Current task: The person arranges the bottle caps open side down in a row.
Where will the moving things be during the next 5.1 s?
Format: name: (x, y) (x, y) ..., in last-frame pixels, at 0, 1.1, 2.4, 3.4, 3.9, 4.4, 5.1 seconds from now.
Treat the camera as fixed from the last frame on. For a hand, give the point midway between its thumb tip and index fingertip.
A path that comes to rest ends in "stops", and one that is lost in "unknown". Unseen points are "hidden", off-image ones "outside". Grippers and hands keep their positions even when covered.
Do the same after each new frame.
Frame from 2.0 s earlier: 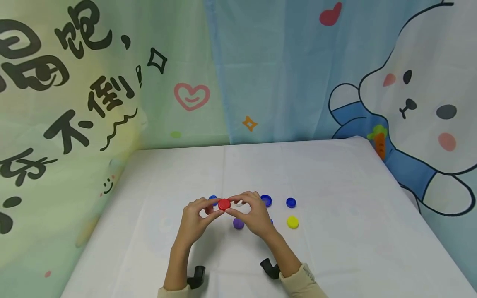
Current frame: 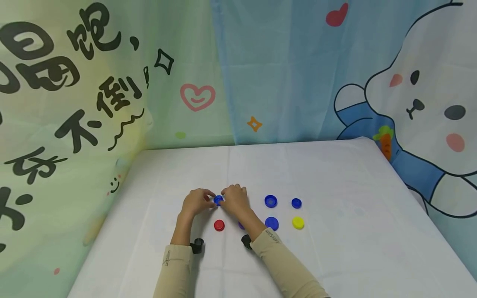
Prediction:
small light blue bottle cap: (218, 200) (228, 190) (251, 210) (253, 205) (257, 208) (257, 204) (238, 191)
left hand: (223, 199) (233, 192) (252, 212) (255, 205) (259, 208) (257, 204) (242, 192)
right hand: (227, 196) (237, 191) (260, 210) (266, 206) (266, 208) (265, 205) (247, 191)

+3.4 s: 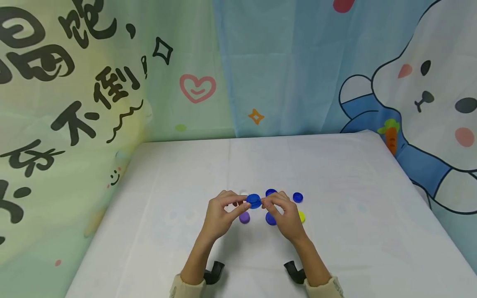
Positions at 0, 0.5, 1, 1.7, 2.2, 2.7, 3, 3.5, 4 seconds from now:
small light blue bottle cap: (253, 201) (257, 205) (258, 201) (239, 187) (222, 183) (222, 193) stops
left hand: (255, 201) (260, 204) (258, 200) (243, 187) (228, 183) (227, 192) (226, 193) (236, 183) (247, 193)
right hand: (267, 202) (267, 203) (266, 200) (247, 186) (232, 182) (231, 191) (230, 192) (244, 183) (253, 192)

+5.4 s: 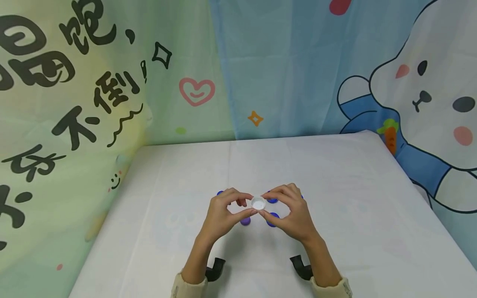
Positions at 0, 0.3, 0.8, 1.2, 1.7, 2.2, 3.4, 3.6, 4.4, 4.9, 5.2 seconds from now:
white bottle cap: (258, 203) (259, 205) (259, 207) (258, 205) (262, 204) (263, 203) (245, 190) (244, 194) hidden hidden hidden
left hand: (260, 204) (258, 200) (261, 204) (259, 202) (263, 203) (263, 201) (248, 191) (248, 194) (255, 184) (273, 196) (273, 197)
right hand: (266, 204) (268, 205) (267, 206) (266, 205) (271, 203) (271, 202) (253, 190) (253, 193) (268, 184) (281, 195) (279, 196)

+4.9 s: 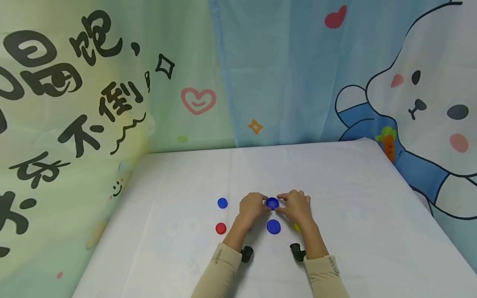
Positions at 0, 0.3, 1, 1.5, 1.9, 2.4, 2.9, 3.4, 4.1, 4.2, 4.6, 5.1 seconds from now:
large blue bottle cap: (272, 203) (271, 203) (275, 197) (273, 203) (272, 204) (270, 199) (276, 203) (277, 203) (274, 188) (274, 187) (273, 197) (271, 202)
left hand: (274, 202) (273, 203) (275, 198) (271, 202) (272, 206) (272, 201) (276, 206) (278, 205) (277, 191) (277, 190) (276, 198) (274, 204)
right hand: (281, 201) (280, 203) (284, 197) (282, 205) (280, 207) (281, 203) (284, 204) (284, 205) (283, 190) (282, 188) (281, 198) (280, 201)

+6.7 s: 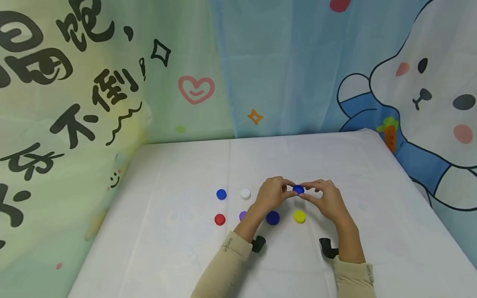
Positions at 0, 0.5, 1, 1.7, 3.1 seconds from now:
small dark blue bottle cap: (298, 190) (292, 194) (287, 198) (284, 197) (290, 194)
left hand: (300, 189) (292, 196) (286, 199) (284, 198) (290, 196)
right hand: (304, 189) (299, 195) (293, 199) (291, 195) (296, 195)

